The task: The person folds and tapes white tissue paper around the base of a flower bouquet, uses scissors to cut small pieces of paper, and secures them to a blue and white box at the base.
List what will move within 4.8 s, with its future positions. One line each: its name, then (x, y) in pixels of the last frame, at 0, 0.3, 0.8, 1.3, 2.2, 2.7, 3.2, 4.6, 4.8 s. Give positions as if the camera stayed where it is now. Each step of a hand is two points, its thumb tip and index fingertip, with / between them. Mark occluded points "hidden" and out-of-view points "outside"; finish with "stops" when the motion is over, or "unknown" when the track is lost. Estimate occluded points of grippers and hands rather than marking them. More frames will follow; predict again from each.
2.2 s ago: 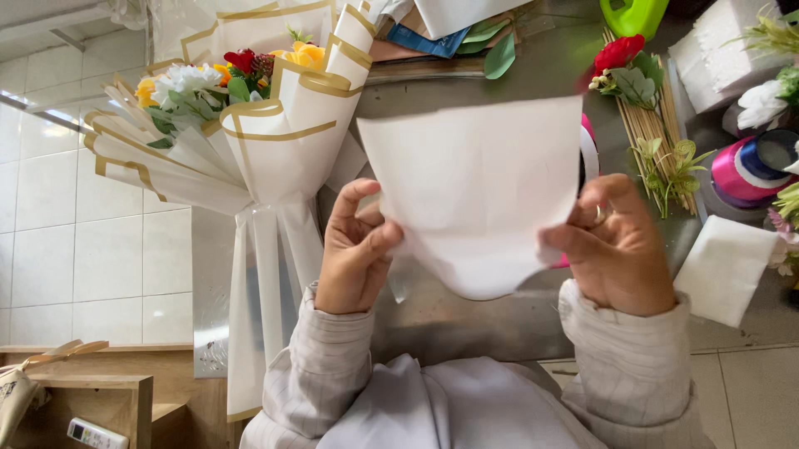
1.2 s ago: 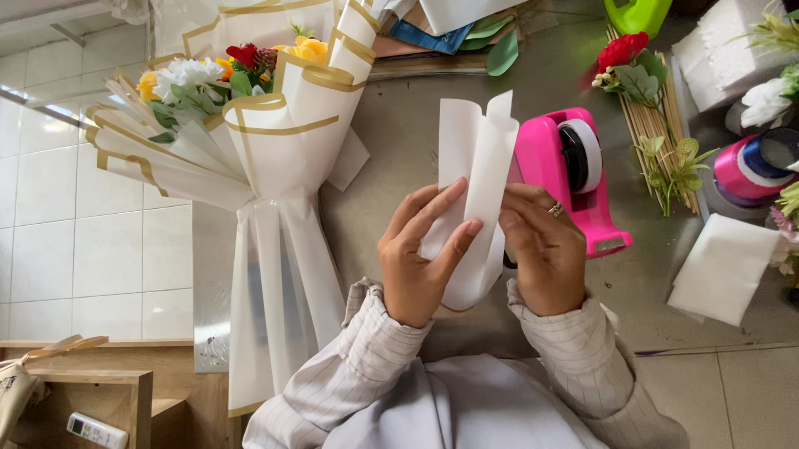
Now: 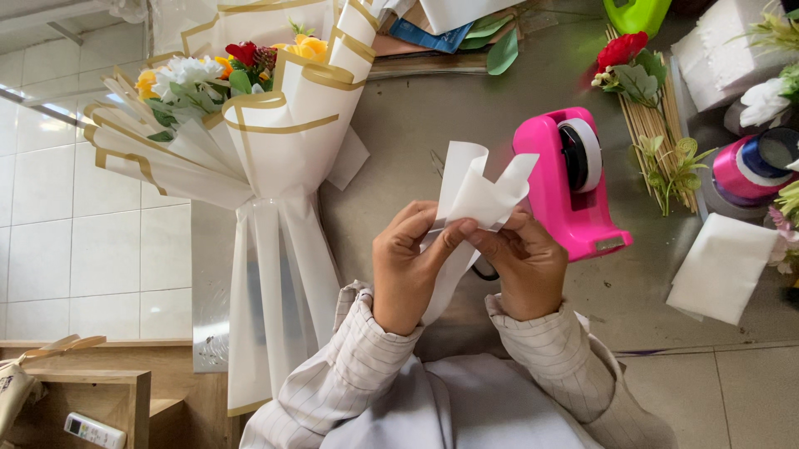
white gold-edged wrapping paper sheet: (472, 210) (475, 209) (473, 242) (482, 240) (552, 201) (619, 142) (584, 194) hidden (504, 272)
left hand: (472, 223)/(465, 211) (476, 223)/(466, 214) (487, 240)/(475, 237) (489, 245)/(482, 240) (470, 269)/(438, 266) (382, 257)/(360, 192) (407, 284)/(375, 193) (371, 239)/(387, 248) (445, 245)/(428, 168)
right hand: (470, 230)/(486, 216) (472, 229)/(481, 225) (475, 227)/(509, 171) (480, 183)/(513, 197) (684, 48)/(705, 106) (787, 147)/(789, 144) (725, 53)/(744, 111) unknown

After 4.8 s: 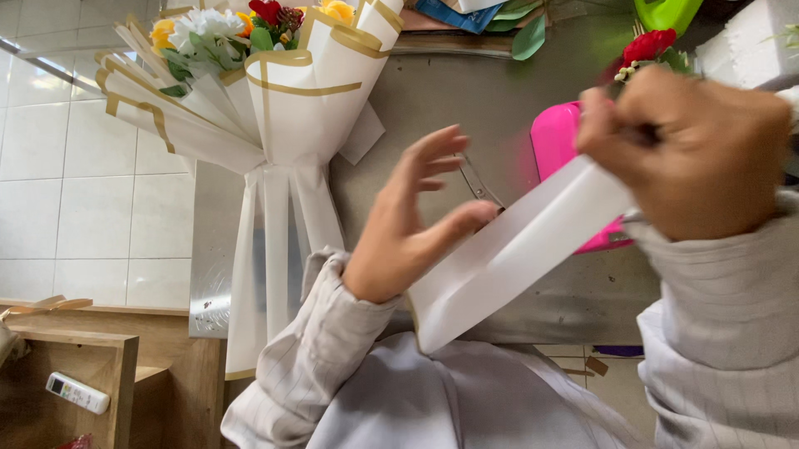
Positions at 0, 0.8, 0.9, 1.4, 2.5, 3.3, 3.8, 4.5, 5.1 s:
white gold-edged wrapping paper sheet: (524, 249) (578, 178) (583, 132) (510, 193) (436, 122) (434, 118) (412, 140) (436, 113) (423, 113)
left hand: (475, 212)/(460, 136) (442, 270)/(425, 304) (427, 277)/(411, 309) (542, 257)/(508, 288) (506, 230)/(497, 238) (523, 216)/(517, 226) (538, 218)/(536, 226) (536, 194)/(526, 215) (523, 204)/(517, 207)
right hand: (595, 81)/(639, 147) outside/(781, 57) outside/(790, 50) (490, 315)/(550, 304) (618, 222)/(623, 232) (575, 262)/(567, 267) (560, 222)/(549, 238) (617, 223)/(626, 222) (625, 253)/(617, 257)

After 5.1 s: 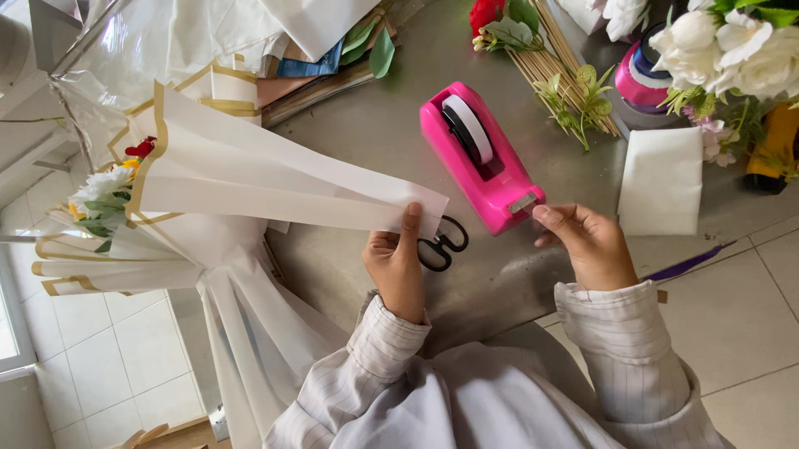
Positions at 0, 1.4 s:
white gold-edged wrapping paper sheet: (281, 178) (246, 285)
left hand: (414, 211)/(414, 214) (403, 214)/(416, 234)
right hand: (538, 209)/(537, 213) (418, 209)/(447, 210)

